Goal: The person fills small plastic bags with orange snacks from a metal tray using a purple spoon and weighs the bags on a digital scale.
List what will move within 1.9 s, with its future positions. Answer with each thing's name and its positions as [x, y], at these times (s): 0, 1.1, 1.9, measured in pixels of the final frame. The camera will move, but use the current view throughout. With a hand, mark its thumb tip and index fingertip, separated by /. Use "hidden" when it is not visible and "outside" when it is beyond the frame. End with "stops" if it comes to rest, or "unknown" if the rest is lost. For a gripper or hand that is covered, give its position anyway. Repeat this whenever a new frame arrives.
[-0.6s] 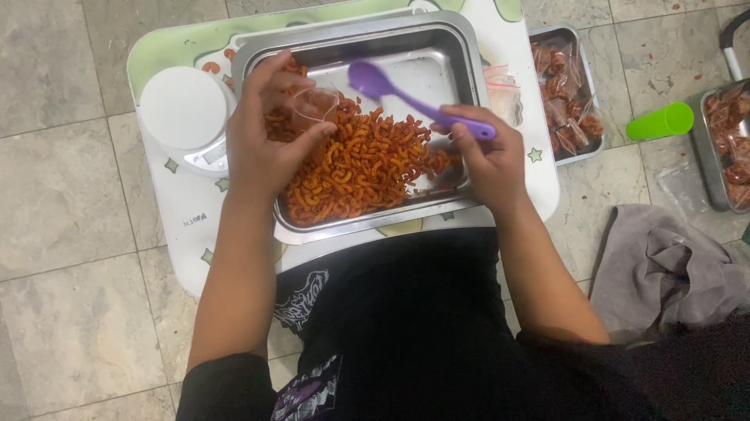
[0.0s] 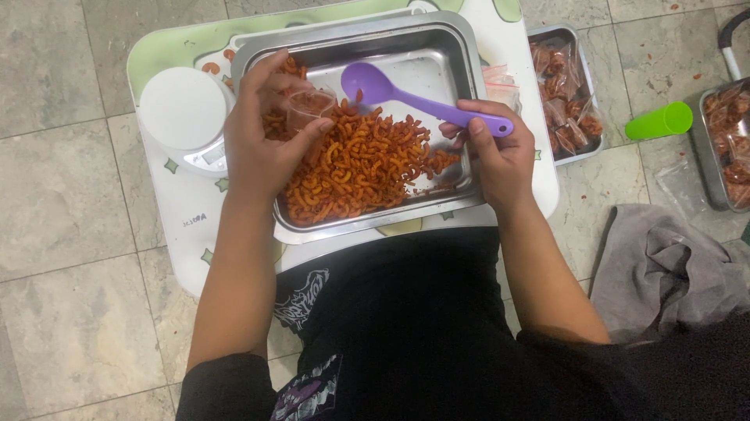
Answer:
right hand: [473, 121]/[460, 106] [458, 124]/[444, 115] [454, 124]/[441, 111]

